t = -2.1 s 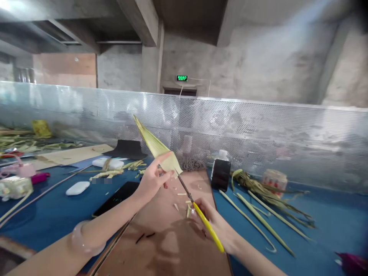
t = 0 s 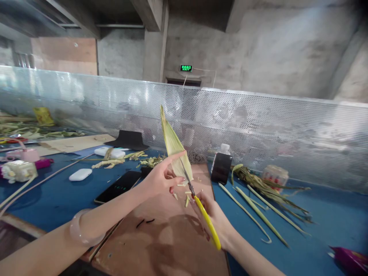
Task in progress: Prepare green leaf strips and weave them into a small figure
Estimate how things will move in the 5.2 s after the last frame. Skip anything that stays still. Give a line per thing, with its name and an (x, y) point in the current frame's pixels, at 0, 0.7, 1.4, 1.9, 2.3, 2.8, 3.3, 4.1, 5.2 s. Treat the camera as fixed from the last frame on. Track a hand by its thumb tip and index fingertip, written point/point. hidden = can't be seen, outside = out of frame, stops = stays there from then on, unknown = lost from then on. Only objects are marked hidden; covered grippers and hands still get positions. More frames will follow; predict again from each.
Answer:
pale green leaf: (174, 147) (173, 150) (177, 159) (192, 172) (194, 164) (195, 167) (195, 165) (193, 168) (193, 175)
scissors with red and yellow handles: (200, 205) (200, 204) (226, 206) (230, 210) stops
left hand: (184, 179)/(183, 153) (186, 181)/(178, 144) (182, 182)/(181, 153) (188, 196)/(197, 168) (189, 176)/(190, 166) (191, 172)/(191, 180) stops
right hand: (189, 200)/(194, 207) (188, 200)/(194, 207) (219, 199)/(226, 202) (191, 182)/(188, 185) (195, 178)/(194, 182) (198, 176)/(194, 183) (198, 175)/(195, 185) (198, 175)/(196, 185) (196, 178)/(195, 187)

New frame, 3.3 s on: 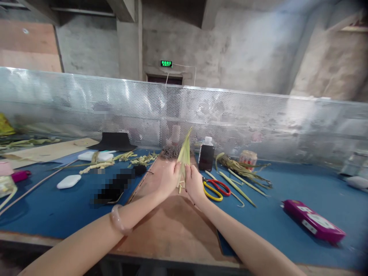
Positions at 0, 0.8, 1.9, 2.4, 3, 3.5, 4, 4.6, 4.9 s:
pale green leaf: (184, 158) (183, 161) (183, 166) (182, 166) (182, 167) (185, 173) (184, 175) (184, 169) (183, 168)

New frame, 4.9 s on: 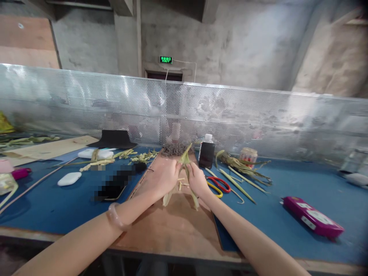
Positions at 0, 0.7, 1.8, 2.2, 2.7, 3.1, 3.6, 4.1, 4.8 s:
pale green leaf: (183, 166) (184, 179) (157, 170) (170, 174) (177, 173) (179, 172) (182, 175) (178, 175) (179, 172)
right hand: (189, 165)/(187, 172) (188, 166)/(186, 173) (202, 159)/(199, 166) (199, 158)/(194, 165) (188, 155)/(183, 163) (186, 164)/(181, 165) (190, 158)/(183, 156) (200, 153)/(192, 158) (199, 153)/(190, 159)

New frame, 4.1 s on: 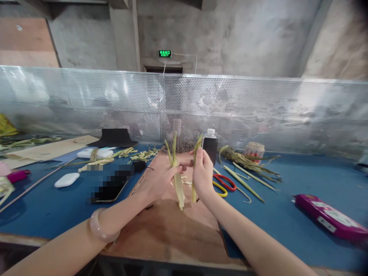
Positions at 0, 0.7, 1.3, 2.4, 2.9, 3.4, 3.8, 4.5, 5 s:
pale green leaf: (177, 175) (178, 171) (174, 171) (182, 168) (172, 164) (170, 157) (169, 160) (160, 159) (155, 158)
left hand: (181, 165)/(188, 167) (185, 160)/(188, 168) (187, 169)/(188, 176) (189, 174)/(190, 168) (183, 162)/(181, 169) (180, 159)/(176, 169) (178, 160)/(175, 169) (165, 147)/(160, 161) (160, 146)/(164, 149)
right hand: (200, 149)/(192, 156) (199, 150)/(190, 156) (193, 152)/(183, 159) (190, 154)/(182, 161) (180, 162)/(175, 156) (162, 192)/(166, 184) (169, 196)/(173, 195) (162, 191)/(164, 185) (161, 174)/(158, 176)

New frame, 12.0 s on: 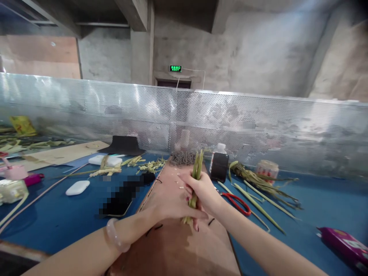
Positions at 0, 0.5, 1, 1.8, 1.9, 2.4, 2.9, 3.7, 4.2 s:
left hand: (206, 215)/(201, 224) (205, 219)/(206, 220) (210, 219)/(209, 224) unknown
right hand: (179, 175)/(190, 186) (188, 175)/(193, 185) (185, 178)/(187, 185) (193, 168)/(184, 173) (197, 163)/(193, 163) (201, 159)/(200, 163) (201, 161)/(203, 165) stops

